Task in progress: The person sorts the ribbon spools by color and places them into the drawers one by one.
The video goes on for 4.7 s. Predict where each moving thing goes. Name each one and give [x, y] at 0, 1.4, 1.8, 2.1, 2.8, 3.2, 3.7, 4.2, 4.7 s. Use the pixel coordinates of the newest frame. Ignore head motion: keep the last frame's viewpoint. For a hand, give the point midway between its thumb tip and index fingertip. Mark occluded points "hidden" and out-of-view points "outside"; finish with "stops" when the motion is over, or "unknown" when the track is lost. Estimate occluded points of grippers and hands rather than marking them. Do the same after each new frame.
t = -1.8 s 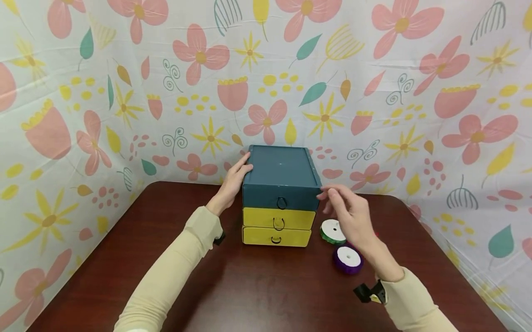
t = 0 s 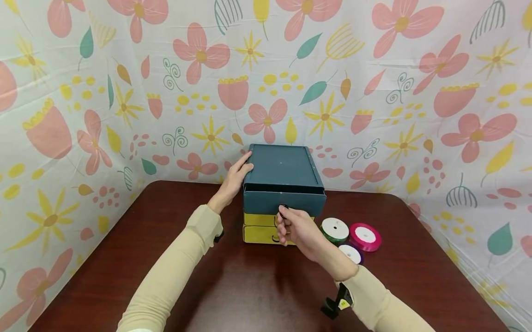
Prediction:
teal drawer with loop handle: [284, 202] [285, 217] [286, 222] [286, 225] stops
purple ribbon spool: [350, 255] [350, 255] [350, 255] [350, 255] [350, 255] [350, 255] [350, 255] [346, 253] [348, 240]
right hand: [287, 215] [289, 237] [291, 243] [290, 246] [291, 265] [339, 269] [346, 252] [344, 253] [345, 237]

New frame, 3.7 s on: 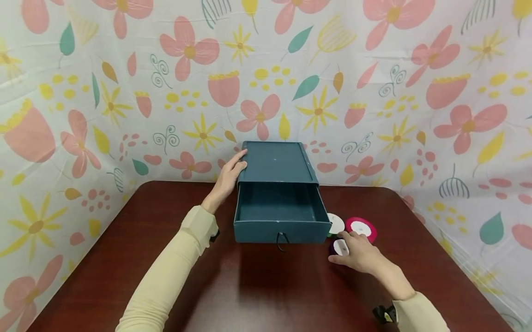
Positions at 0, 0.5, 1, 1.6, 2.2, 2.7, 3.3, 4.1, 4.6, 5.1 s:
purple ribbon spool: [343, 250] [341, 249] [343, 237] [347, 205] [336, 185] [298, 193] [282, 202] [276, 211] stops
right hand: [342, 247] [339, 248] [341, 233] [346, 201] [329, 182] [296, 191] [280, 201] [285, 196] [297, 267] [285, 248]

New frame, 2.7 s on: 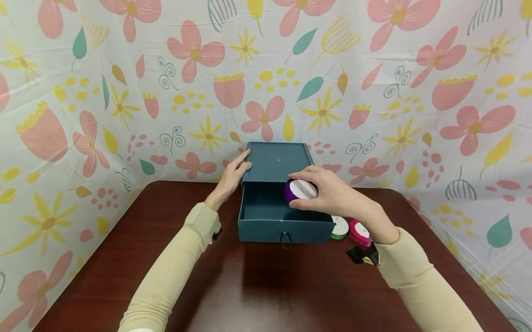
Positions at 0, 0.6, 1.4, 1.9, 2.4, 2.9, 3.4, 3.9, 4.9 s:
teal drawer with loop handle: [286, 226] [286, 226] [286, 226] [286, 226] [286, 225] [284, 222] [284, 214] [283, 207] [282, 198]
purple ribbon spool: [301, 192] [285, 201] [279, 209] stops
right hand: [299, 191] [284, 201] [288, 196] [300, 266] [288, 248] [287, 242] [288, 231] [286, 221] [284, 208]

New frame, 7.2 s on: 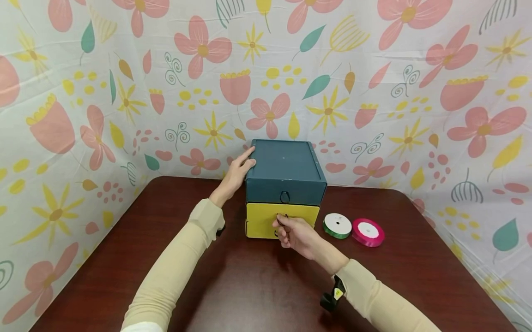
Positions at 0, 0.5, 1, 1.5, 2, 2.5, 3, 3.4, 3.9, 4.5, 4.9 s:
yellow drawer with loop handle: [283, 216] [283, 221] [284, 226] [285, 231] [285, 236] [285, 241] stops
right hand: [284, 221] [284, 228] [285, 237] [286, 246] [288, 253] [286, 262] [287, 272] [317, 270] [344, 214] [333, 221] [336, 223]

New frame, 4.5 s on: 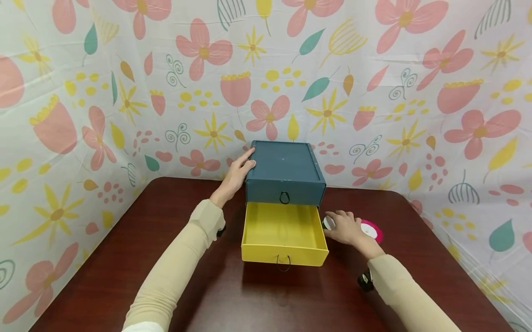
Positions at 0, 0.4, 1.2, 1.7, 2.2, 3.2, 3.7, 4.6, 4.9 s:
green ribbon spool: [334, 225] [334, 225] [335, 226] [339, 222] [332, 218] [290, 223] [283, 225] [283, 227] [283, 221]
right hand: [332, 222] [335, 224] [336, 224] [340, 220] [331, 218] [291, 225] [284, 228] [286, 225] [284, 257]

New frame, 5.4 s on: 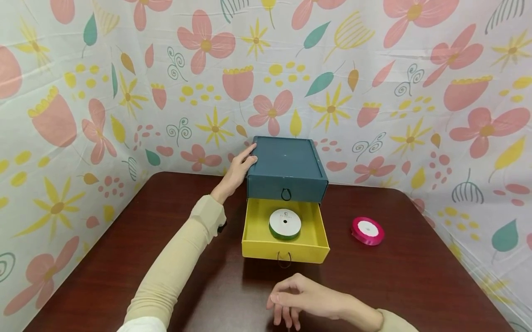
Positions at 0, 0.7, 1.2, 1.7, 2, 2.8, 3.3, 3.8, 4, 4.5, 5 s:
yellow drawer with loop handle: [285, 243] [285, 243] [285, 241] [285, 236] [285, 233] [285, 226] [284, 222] [284, 218] [284, 217] [283, 214] [283, 211]
right hand: [280, 304] [287, 263] [288, 262] [288, 254] [288, 251] [288, 238] [288, 233] [287, 228] [287, 226] [287, 222] [287, 218]

